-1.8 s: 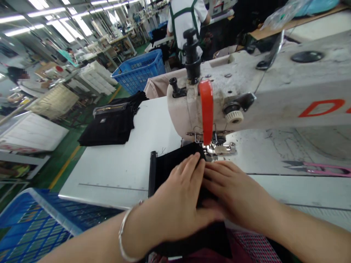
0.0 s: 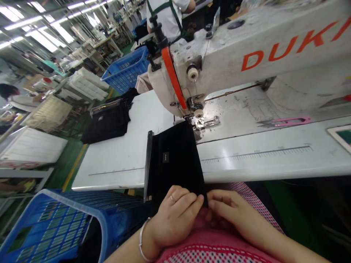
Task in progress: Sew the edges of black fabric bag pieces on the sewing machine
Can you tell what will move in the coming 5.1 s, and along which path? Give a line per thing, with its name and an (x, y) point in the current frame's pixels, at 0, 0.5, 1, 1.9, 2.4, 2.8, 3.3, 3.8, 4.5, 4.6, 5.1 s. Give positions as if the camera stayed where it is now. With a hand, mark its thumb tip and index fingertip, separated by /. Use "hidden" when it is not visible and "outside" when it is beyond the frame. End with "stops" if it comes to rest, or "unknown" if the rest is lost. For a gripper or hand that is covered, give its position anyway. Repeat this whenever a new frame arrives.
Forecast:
black fabric bag piece with zipper: (175, 165) (175, 165) (172, 147) (172, 139) (172, 138) (172, 139) (170, 125) (168, 114) (162, 110) (161, 114) (175, 168)
left hand: (196, 208)/(205, 201) (193, 199)/(201, 198) (195, 184)/(197, 183) (196, 169)/(198, 165) (195, 166)/(198, 164) (195, 171)/(201, 168) (189, 151)/(195, 149) (186, 131)/(192, 131) (181, 129)/(187, 125) (181, 133)/(188, 127) (190, 146)/(196, 136)
right hand: (206, 205)/(208, 216) (214, 206)/(203, 201) (204, 180)/(193, 178) (210, 174)/(201, 170) (210, 175)/(199, 169) (210, 172)/(199, 165) (204, 155)/(194, 149) (200, 138)/(194, 132) (206, 130)/(204, 128) (207, 131)/(206, 129) (203, 137)/(198, 137)

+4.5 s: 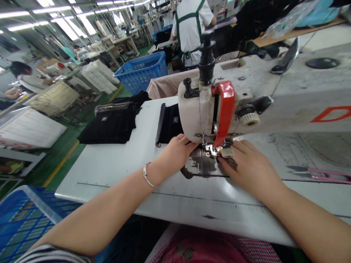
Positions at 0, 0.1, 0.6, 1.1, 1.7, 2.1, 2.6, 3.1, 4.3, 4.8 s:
black fabric bag piece with zipper: (174, 124) (173, 129) (180, 201) (173, 174) (174, 176) (171, 159) (172, 145) (174, 136) (172, 138) (168, 138)
left hand: (193, 149)/(199, 145) (191, 154)/(200, 148) (201, 175)/(210, 164) (209, 205)/(213, 179) (212, 215)/(214, 194) (206, 186)/(209, 173) (204, 165)/(206, 156) (199, 159)/(201, 160) (201, 152)/(202, 152) (198, 152)/(201, 153)
right hand: (222, 159)/(220, 156) (224, 160)/(222, 157) (219, 167)/(211, 164) (228, 199)/(228, 207) (224, 184)/(211, 184) (222, 175)/(207, 169) (218, 168)/(207, 156) (220, 158)/(229, 164) (215, 161)/(207, 155) (215, 162)/(209, 161)

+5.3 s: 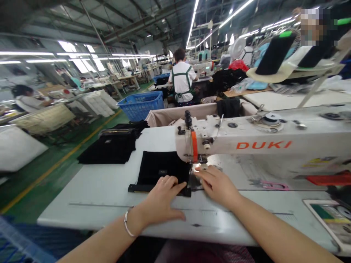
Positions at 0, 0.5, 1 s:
black fabric bag piece with zipper: (162, 172) (149, 260) outside
left hand: (184, 216)/(186, 185) (137, 225)/(140, 222) (135, 222)/(140, 215)
right hand: (204, 180)/(194, 175) (176, 230)/(181, 228) (212, 226)/(210, 221)

